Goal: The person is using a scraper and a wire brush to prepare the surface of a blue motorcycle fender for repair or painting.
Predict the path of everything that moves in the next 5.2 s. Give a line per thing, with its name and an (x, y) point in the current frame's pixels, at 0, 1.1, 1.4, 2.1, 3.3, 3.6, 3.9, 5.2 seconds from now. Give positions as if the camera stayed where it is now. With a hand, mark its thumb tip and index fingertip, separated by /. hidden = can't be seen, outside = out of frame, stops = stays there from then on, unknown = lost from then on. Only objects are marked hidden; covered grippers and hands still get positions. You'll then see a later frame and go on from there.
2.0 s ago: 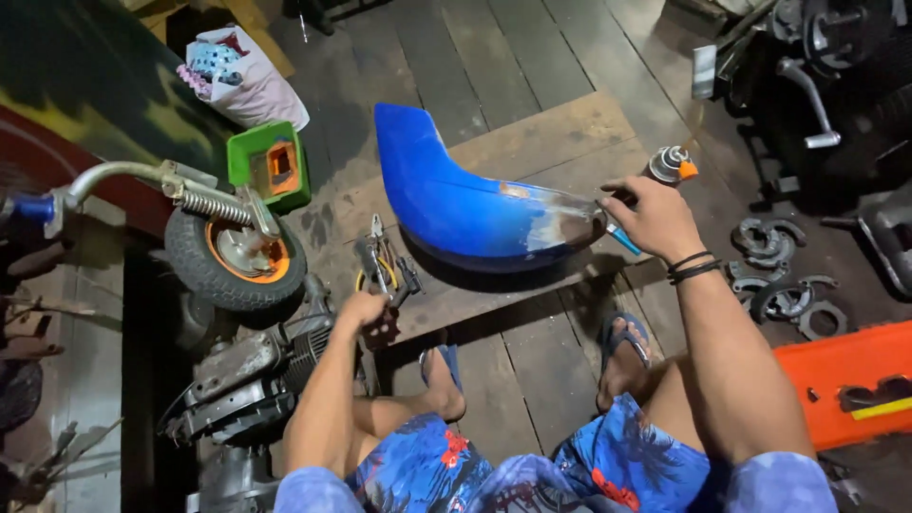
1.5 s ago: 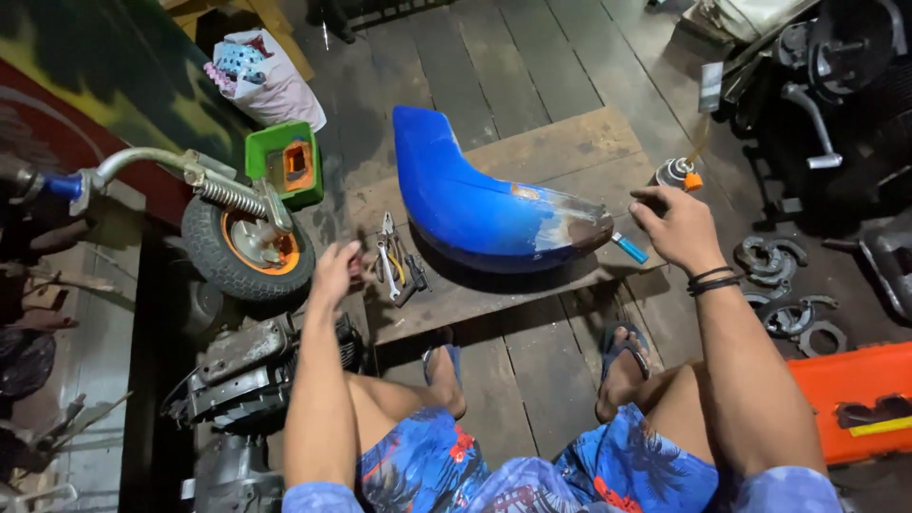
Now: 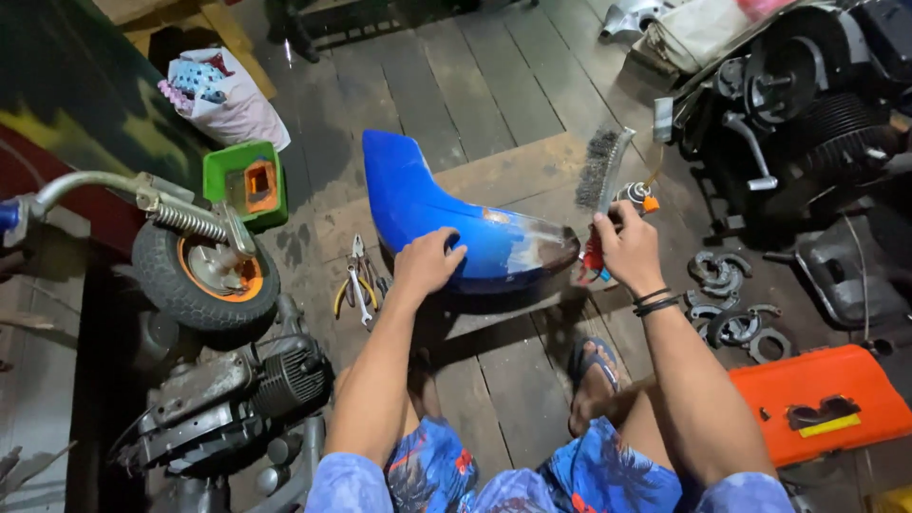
wire brush: (603, 192) (613, 210) (599, 208) (600, 214) (580, 226) (579, 223) (595, 212) (588, 209)
left hand: (465, 247)/(456, 234) (456, 232)/(426, 208) (507, 260)/(475, 218) (513, 265)/(485, 220) (514, 277)/(516, 231) (509, 276)/(511, 232) (476, 243)/(455, 201) (477, 245)/(458, 211)
right hand: (599, 217)/(606, 217) (617, 229)/(629, 230) (612, 233)/(618, 231) (619, 236)/(619, 238) (605, 243)/(606, 246) (603, 242)/(604, 244) (615, 229)/(616, 230) (610, 230)/(612, 226)

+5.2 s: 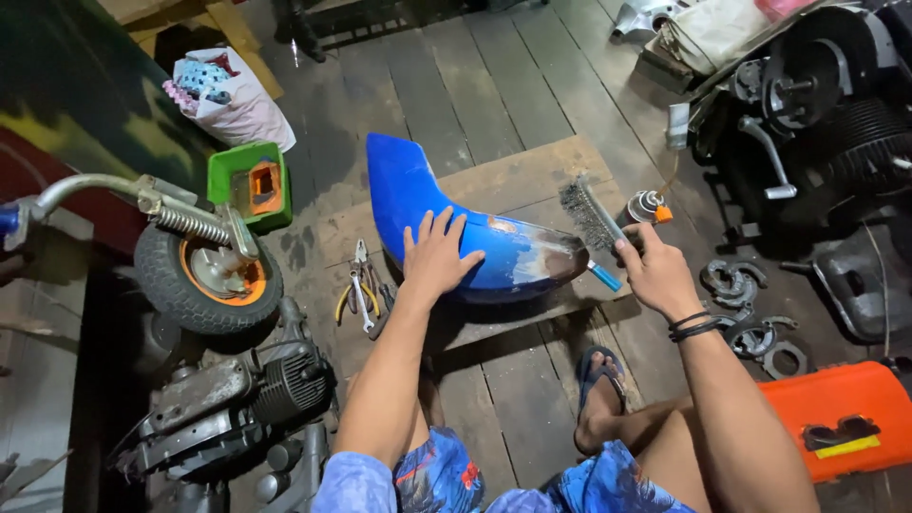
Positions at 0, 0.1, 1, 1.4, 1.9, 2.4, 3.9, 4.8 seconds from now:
wire brush: (597, 218) (595, 217) (545, 225) (546, 224) (543, 225) (556, 228) (568, 229) (570, 241)
left hand: (481, 254)/(462, 218) (481, 255)/(462, 219) (453, 276)/(433, 242) (452, 278)/(433, 246) (450, 283)/(431, 247) (457, 287)/(438, 250) (460, 283)/(440, 244) (443, 257)/(438, 229)
right hand: (620, 241)/(623, 237) (618, 241)/(620, 238) (568, 243)/(583, 243) (571, 247)/(585, 243) (569, 246)/(582, 241) (584, 249)/(593, 244) (596, 251)/(605, 245) (608, 235)/(613, 247)

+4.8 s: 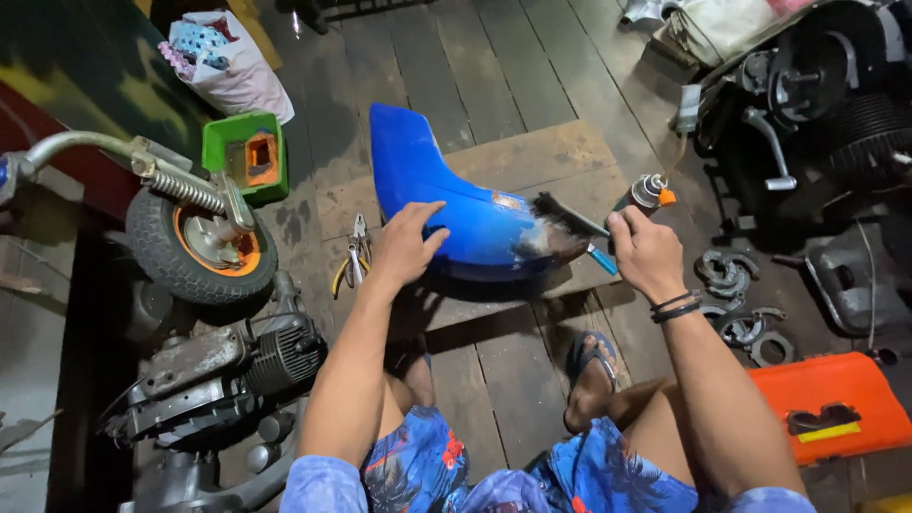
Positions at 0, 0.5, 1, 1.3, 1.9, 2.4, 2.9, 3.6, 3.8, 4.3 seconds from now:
wire brush: (576, 221) (573, 228) (583, 227) (587, 228) (591, 228) (587, 225) (583, 236) stops
left hand: (448, 231)/(443, 203) (440, 228)/(441, 215) (440, 226)/(451, 213) (446, 222)/(456, 211) (457, 242)/(455, 225) (457, 239)/(452, 223) stops
right hand: (614, 215)/(618, 229) (610, 222)/(617, 243) (621, 220)/(629, 243) (627, 221)/(634, 245) (627, 221)/(637, 246) (626, 218)/(633, 239) (624, 228)/(634, 251) (626, 234)/(641, 262) stops

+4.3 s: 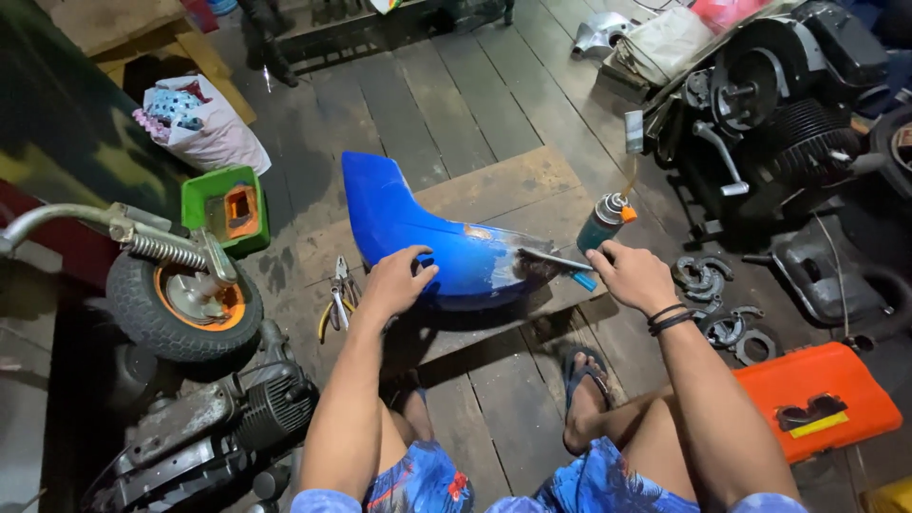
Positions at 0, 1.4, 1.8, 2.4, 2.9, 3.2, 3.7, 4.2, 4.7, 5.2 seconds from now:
wire brush: (556, 261) (561, 243) (554, 248) (534, 240) (521, 232) (533, 220) (546, 205) (542, 195) (569, 175) (597, 150)
left hand: (436, 267)/(430, 251) (424, 270)/(418, 254) (415, 274)/(415, 254) (383, 271)/(387, 258) (374, 278)/(376, 261) (376, 281)/(376, 264) (382, 288)/(374, 279) (374, 267)/(373, 264) (319, 234)/(334, 248) (309, 235)/(318, 244)
right hand: (588, 250)/(608, 276) (592, 237)/(605, 260) (588, 239)/(602, 267) (568, 229)/(588, 254) (546, 222)/(563, 240) (561, 212)/(570, 239) (549, 242)/(567, 223) (542, 232)/(557, 220) (575, 212)/(589, 195) (569, 194)/(578, 221)

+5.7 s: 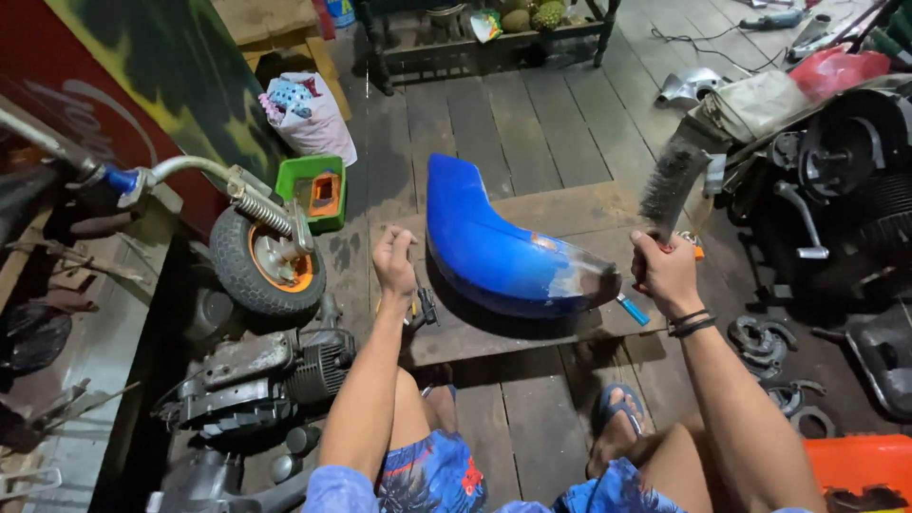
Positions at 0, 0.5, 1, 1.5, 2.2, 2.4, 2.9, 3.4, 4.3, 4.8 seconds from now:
wire brush: (671, 190) (669, 209) (686, 212) (723, 216) (638, 241) (627, 239) (607, 234) (606, 234) (609, 230) (600, 231)
left hand: (410, 232)/(412, 246) (402, 228)/(422, 237) (410, 236)/(426, 243) (394, 226)/(417, 231) (436, 254)/(432, 264) (437, 254)/(436, 265) (461, 262)/(440, 270) (466, 265)/(446, 279) (474, 233)/(437, 244) (457, 225)/(430, 235)
right hand: (631, 234)/(635, 258) (644, 241)/(648, 259) (655, 252)/(659, 267) (680, 249)/(681, 263) (642, 278)/(655, 289) (634, 276)/(650, 285) (602, 270)/(632, 277) (602, 270)/(628, 277) (609, 269)/(629, 275) (592, 267)/(611, 275)

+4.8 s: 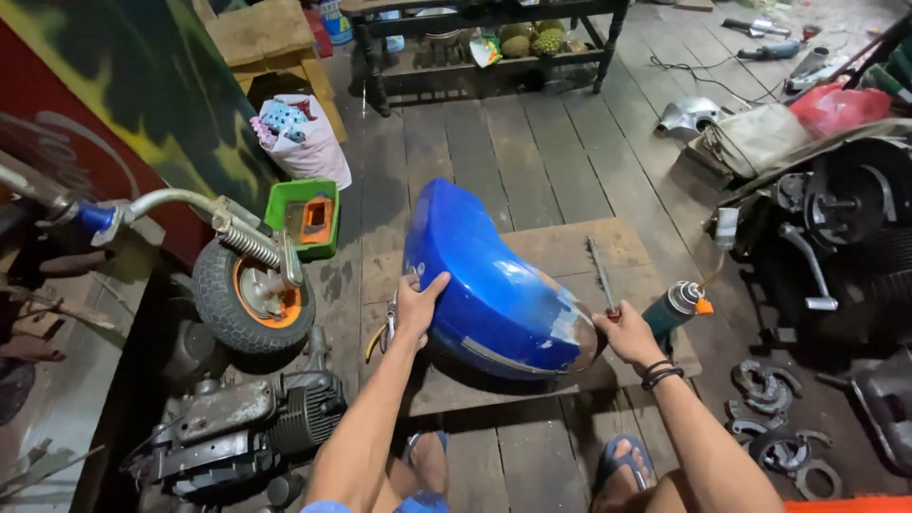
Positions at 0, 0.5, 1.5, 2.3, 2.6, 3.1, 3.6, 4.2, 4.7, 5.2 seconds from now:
wire brush: (601, 278) (620, 261) (576, 287) (586, 309) (597, 312) (593, 317) (586, 316) (536, 285) (574, 309) (593, 319)
left hand: (453, 275)/(424, 282) (442, 264)/(417, 279) (438, 255)/(403, 274) (439, 256)/(400, 275) (438, 257)/(398, 277) (436, 258)/(396, 278) (439, 259)/(392, 279) stops
right hand: (594, 315)/(613, 323) (611, 286)/(629, 297) (592, 301)/(620, 325) (612, 313)/(628, 347) (623, 317)/(640, 351) (623, 325)/(640, 357) (613, 319)/(630, 355) (557, 289)/(578, 325) (599, 314)/(624, 349) (618, 322)/(643, 358)

